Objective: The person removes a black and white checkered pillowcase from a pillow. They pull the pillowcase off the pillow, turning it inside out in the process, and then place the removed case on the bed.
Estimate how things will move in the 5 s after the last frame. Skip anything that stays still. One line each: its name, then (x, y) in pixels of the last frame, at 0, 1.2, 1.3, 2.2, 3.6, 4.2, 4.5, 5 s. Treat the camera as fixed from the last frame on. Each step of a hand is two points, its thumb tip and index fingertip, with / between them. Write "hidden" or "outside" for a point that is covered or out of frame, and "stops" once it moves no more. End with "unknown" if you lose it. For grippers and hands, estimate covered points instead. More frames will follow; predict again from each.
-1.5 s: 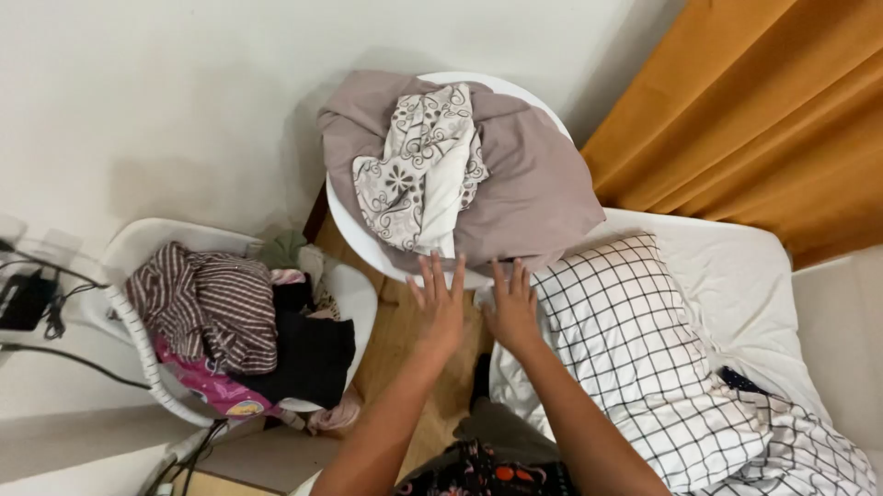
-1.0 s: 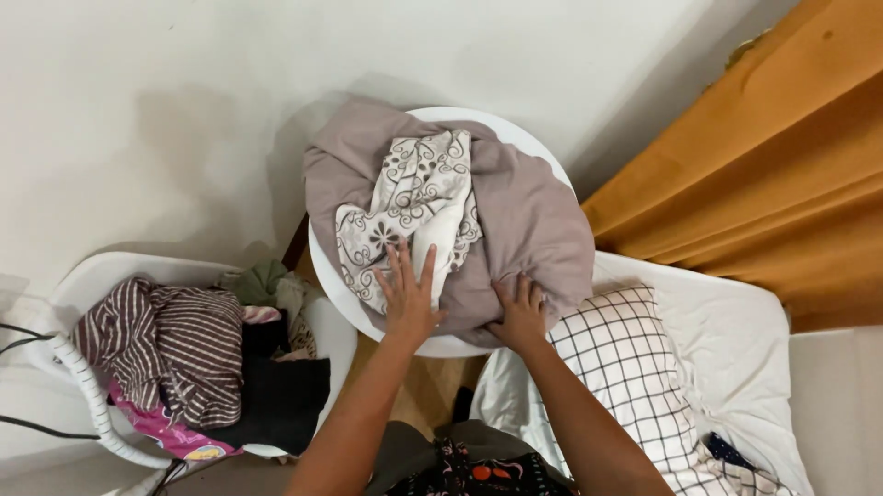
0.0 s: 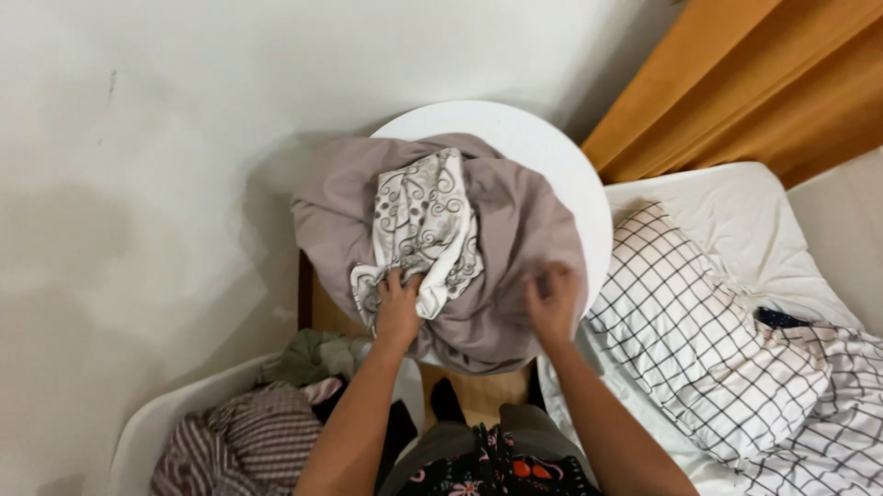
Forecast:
bundle of mauve and floral-patterned cloths: (435, 245) (425, 262) (420, 266) (410, 295) stops
black and white checkered pillowcase: (697, 338) (697, 338) (697, 338) (697, 338) (697, 338) (827, 363) (849, 390) outside
left hand: (415, 306)/(418, 276) (467, 301)/(441, 275) (516, 310)/(506, 271) (696, 445)/(717, 400) (691, 419)/(681, 395) (696, 393)/(667, 377) (717, 393)/(696, 390) (816, 458)/(797, 444)
right hand: (523, 280)/(540, 264) (532, 297)/(548, 291) (548, 310)/(557, 297) (739, 452)/(737, 431) (721, 443)/(712, 444) (756, 432)/(738, 423) (752, 459)/(736, 441) outside/(765, 488)

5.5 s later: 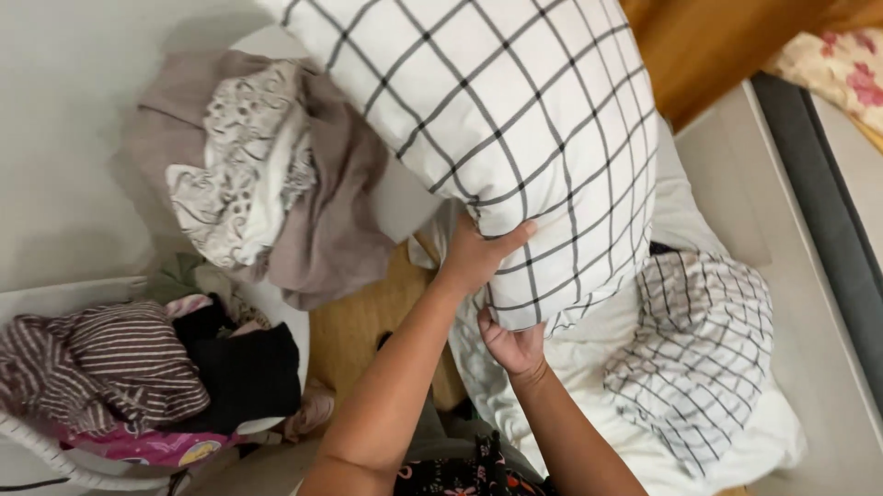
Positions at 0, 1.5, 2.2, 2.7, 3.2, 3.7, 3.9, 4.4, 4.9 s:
bundle of mauve and floral-patterned cloths: (262, 172) (262, 172) (269, 177) (303, 215) (400, 265) (529, 347) (598, 398) (673, 343) (607, 289)
black and white checkered pillowcase: (504, 124) (362, 93) (349, 56) (367, 79) (418, 85) stops
left hand: (529, 227)/(523, 199) (336, 155)/(349, 164) (327, 192)/(278, 139) (330, 205)/(318, 179) (411, 251)/(409, 228) (607, 408)/(579, 331) (663, 464)/(645, 376) (712, 437)/(719, 366) (539, 348)/(554, 310)
right hand: (534, 286)/(505, 275) (355, 191)/(373, 124) (394, 103)/(393, 62) (395, 145)/(392, 98) (469, 226)/(475, 208) (606, 345)/(606, 327) (663, 383)/(661, 365) (686, 411)/(682, 399) (542, 312)/(537, 302)

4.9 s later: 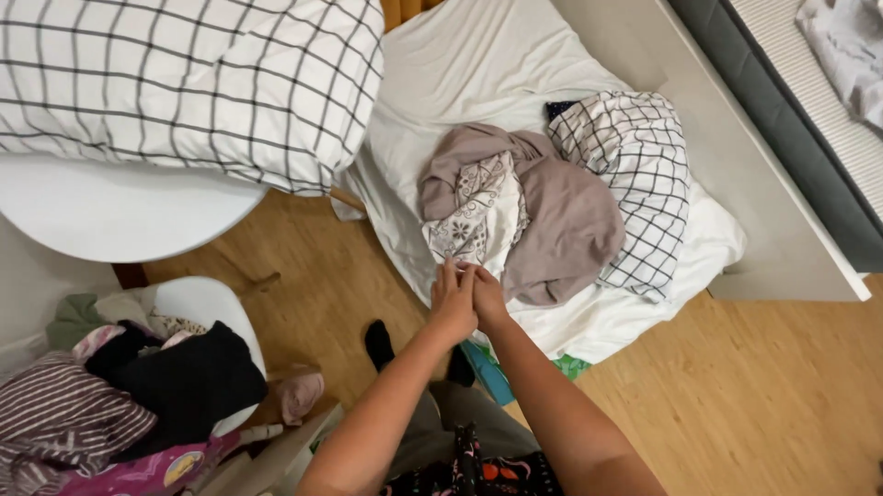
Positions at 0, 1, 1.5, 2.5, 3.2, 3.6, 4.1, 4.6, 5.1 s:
black and white checkered pillowcase: (186, 83) (251, 87) (221, 154) (177, 153) (188, 134) (196, 112) (224, 127) (220, 121) (219, 117)
left hand: (472, 311)/(473, 267) (281, 168)/(237, 183) (205, 214)/(148, 213) (263, 193)/(235, 167) (292, 197)/(264, 162) (329, 247)/(295, 187) (316, 250)/(306, 214) (307, 267)/(257, 241) (285, 251)/(286, 253)
right hand: (465, 272)/(458, 264) (370, 192)/(377, 192) (249, 241)/(249, 241) (292, 211)/(267, 190) (335, 275)/(282, 218) (340, 221)/(309, 179) (334, 257)/(308, 197) (348, 203)/(325, 183) (342, 200)/(341, 184)

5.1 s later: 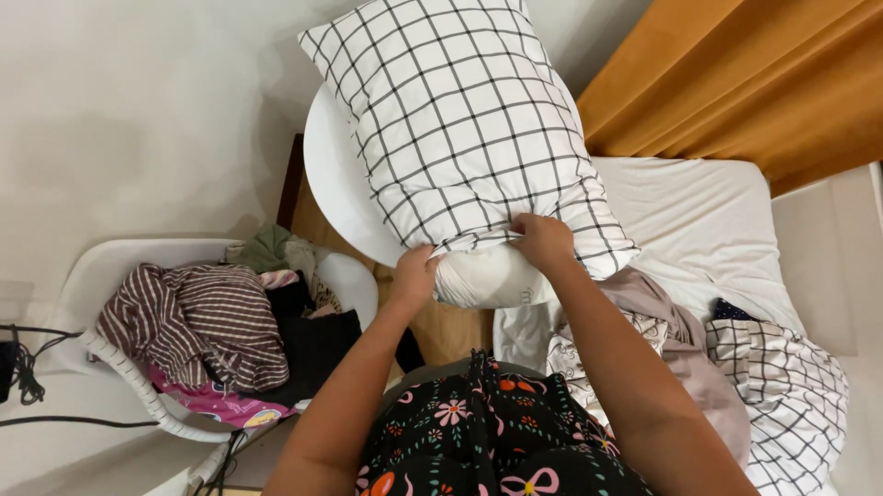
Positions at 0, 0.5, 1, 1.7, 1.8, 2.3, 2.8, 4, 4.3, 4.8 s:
black and white checkered pillowcase: (462, 131) (449, 130) (456, 132) (442, 135) (436, 136) (427, 138) (427, 144) (432, 139) (429, 134) (427, 113)
white pillow with small logos: (490, 276) (485, 282) (495, 289) (405, 284) (405, 285) (402, 288) (417, 294) (474, 293) (471, 292) (463, 271)
left hand: (439, 255)/(436, 256) (450, 235)/(440, 222) (475, 239)/(495, 224) (505, 283)/(532, 235) (506, 284)/(535, 243) (502, 266)/(519, 244) (505, 266)/(515, 247) (503, 255)/(507, 236) (504, 243)/(501, 228) (428, 219)/(429, 203)
right hand: (509, 243)/(514, 229) (520, 252)/(521, 241) (534, 279)/(541, 236) (515, 289)/(530, 241) (516, 291)/(534, 243) (527, 285)/(549, 254) (542, 286)/(558, 275) (542, 248)/(545, 240) (543, 220)/(543, 210) (540, 234)/(543, 221)

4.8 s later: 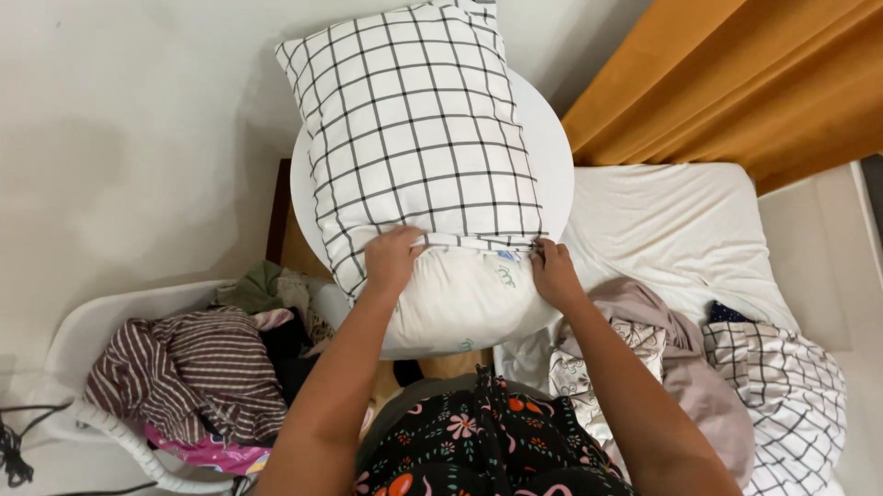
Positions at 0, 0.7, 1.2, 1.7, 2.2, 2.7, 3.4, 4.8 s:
black and white checkered pillowcase: (417, 141) (425, 130) (355, 156) (388, 160) (394, 162) (391, 164) (393, 169) (353, 172)
white pillow with small logos: (462, 296) (459, 302) (506, 264) (595, 190) (601, 164) (595, 188) (592, 189) (542, 197)
left hand: (425, 248)/(424, 232) (438, 223)/(444, 234) (449, 212)/(479, 221) (473, 214)/(480, 211) (552, 286)/(553, 233) (514, 266)/(527, 237) (539, 266)/(549, 267) (464, 166)/(461, 161)
right hand: (537, 254)/(539, 240) (495, 274)/(515, 236) (534, 214)/(522, 183) (505, 220)/(525, 181) (523, 178)/(523, 150) (546, 273)/(559, 232) (569, 253)/(575, 241) (527, 212)/(545, 183)

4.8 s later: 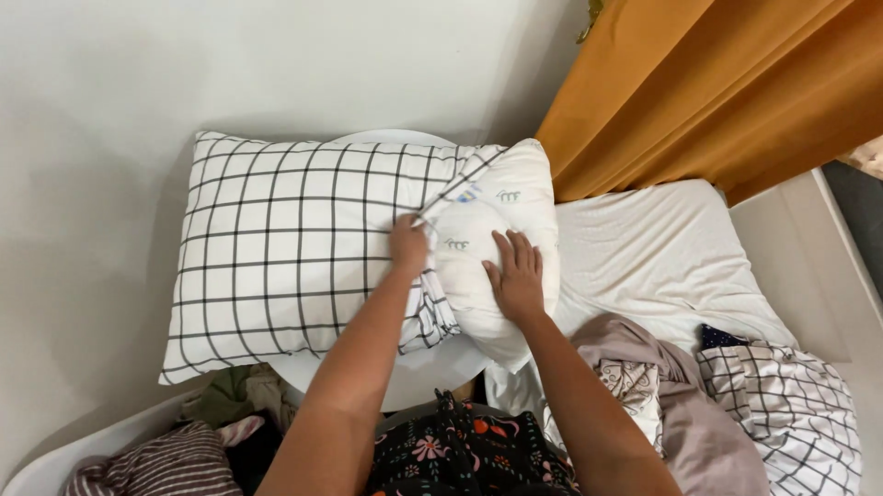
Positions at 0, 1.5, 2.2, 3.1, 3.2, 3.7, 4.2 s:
black and white checkered pillowcase: (310, 251) (296, 257) (296, 272) (302, 274) (319, 274) (313, 264) (315, 257)
white pillow with small logos: (497, 248) (486, 279) (482, 260) (476, 228) (490, 207) (485, 199) (496, 188)
left hand: (420, 224)/(418, 219) (486, 192)/(454, 217) (384, 192)/(361, 207) (396, 227)/(378, 186) (404, 230)/(393, 188) (441, 276)/(460, 257) (460, 307)/(464, 304)
right hand: (484, 265)/(497, 234) (506, 221)/(522, 205) (540, 191)/(551, 184) (492, 193)/(489, 178) (492, 184)/(489, 170) (480, 275)/(478, 238) (479, 255)/(473, 218)

